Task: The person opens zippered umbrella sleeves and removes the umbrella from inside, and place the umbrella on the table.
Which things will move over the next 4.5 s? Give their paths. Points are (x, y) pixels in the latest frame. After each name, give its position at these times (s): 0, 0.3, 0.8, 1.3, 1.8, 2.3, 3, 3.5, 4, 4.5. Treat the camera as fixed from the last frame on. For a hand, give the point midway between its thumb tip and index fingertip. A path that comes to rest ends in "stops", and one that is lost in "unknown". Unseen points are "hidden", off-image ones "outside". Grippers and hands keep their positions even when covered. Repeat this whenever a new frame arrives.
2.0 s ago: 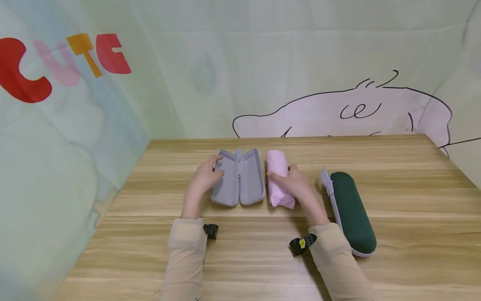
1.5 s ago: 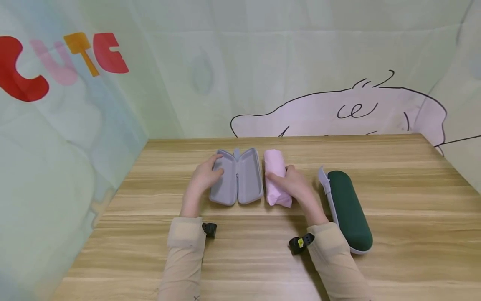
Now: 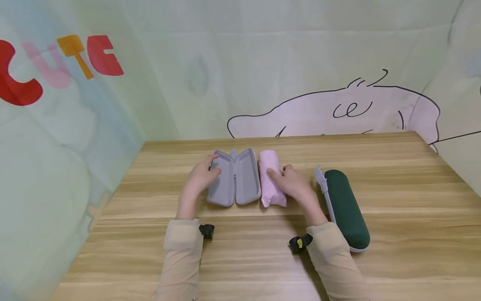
left hand: (210, 160) (211, 160) (215, 161) (219, 162) (227, 165) (231, 166) (241, 169) (252, 171) (263, 174) (278, 179)
right hand: (268, 169) (267, 168) (267, 168) (269, 168) (271, 167) (273, 169) (289, 172) (314, 168) (318, 172) (321, 172)

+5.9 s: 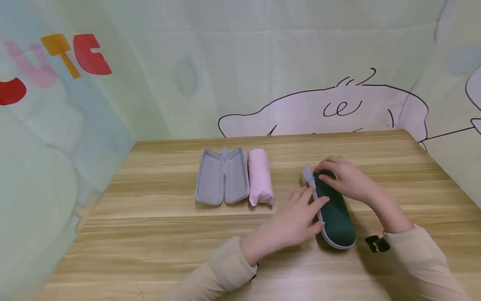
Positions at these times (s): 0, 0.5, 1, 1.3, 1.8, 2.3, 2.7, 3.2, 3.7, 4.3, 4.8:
left hand: (316, 209) (330, 217) (339, 225) (340, 228) stops
right hand: (307, 175) (305, 174) (303, 172) (303, 174) (306, 177) (302, 176) (302, 174) (302, 172) (301, 170) (302, 169) (303, 166)

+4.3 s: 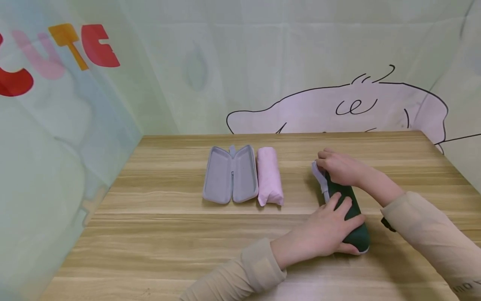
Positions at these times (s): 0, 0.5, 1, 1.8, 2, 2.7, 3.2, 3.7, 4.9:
right hand: (313, 169) (314, 166) (308, 169) (307, 163) (305, 164) (308, 163) (308, 163) (309, 162) (314, 165)

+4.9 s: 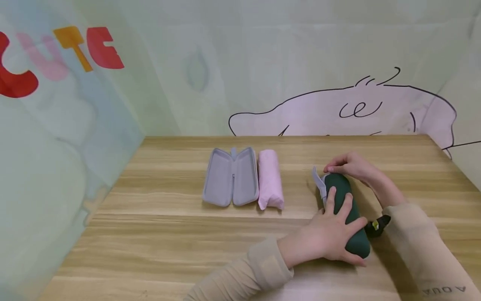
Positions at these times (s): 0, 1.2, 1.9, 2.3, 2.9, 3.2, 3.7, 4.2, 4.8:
right hand: (316, 168) (317, 170) (320, 169) (321, 169) (324, 169) (326, 170) (327, 170) (333, 173) (334, 178)

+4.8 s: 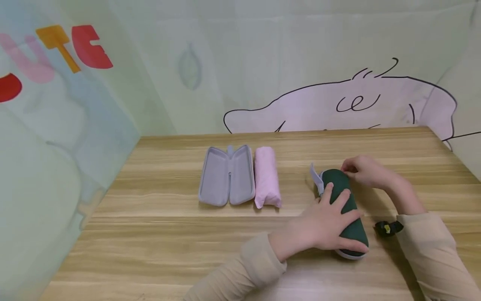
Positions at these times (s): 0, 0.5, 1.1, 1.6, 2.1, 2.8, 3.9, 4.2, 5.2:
left hand: (353, 227) (349, 218) (345, 223) stops
right hand: (331, 174) (331, 174) (332, 175) (333, 175) (333, 175) (336, 178) (340, 183) stops

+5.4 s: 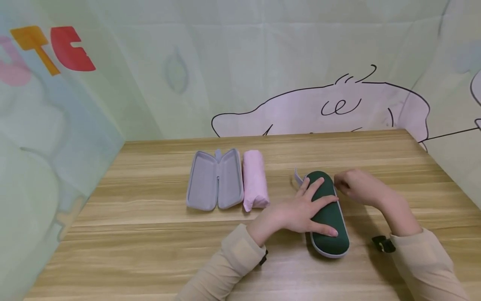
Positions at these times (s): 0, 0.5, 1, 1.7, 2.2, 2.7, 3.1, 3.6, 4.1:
right hand: (327, 188) (328, 191) (330, 194) (332, 198) (332, 202) (332, 204) (334, 205) stops

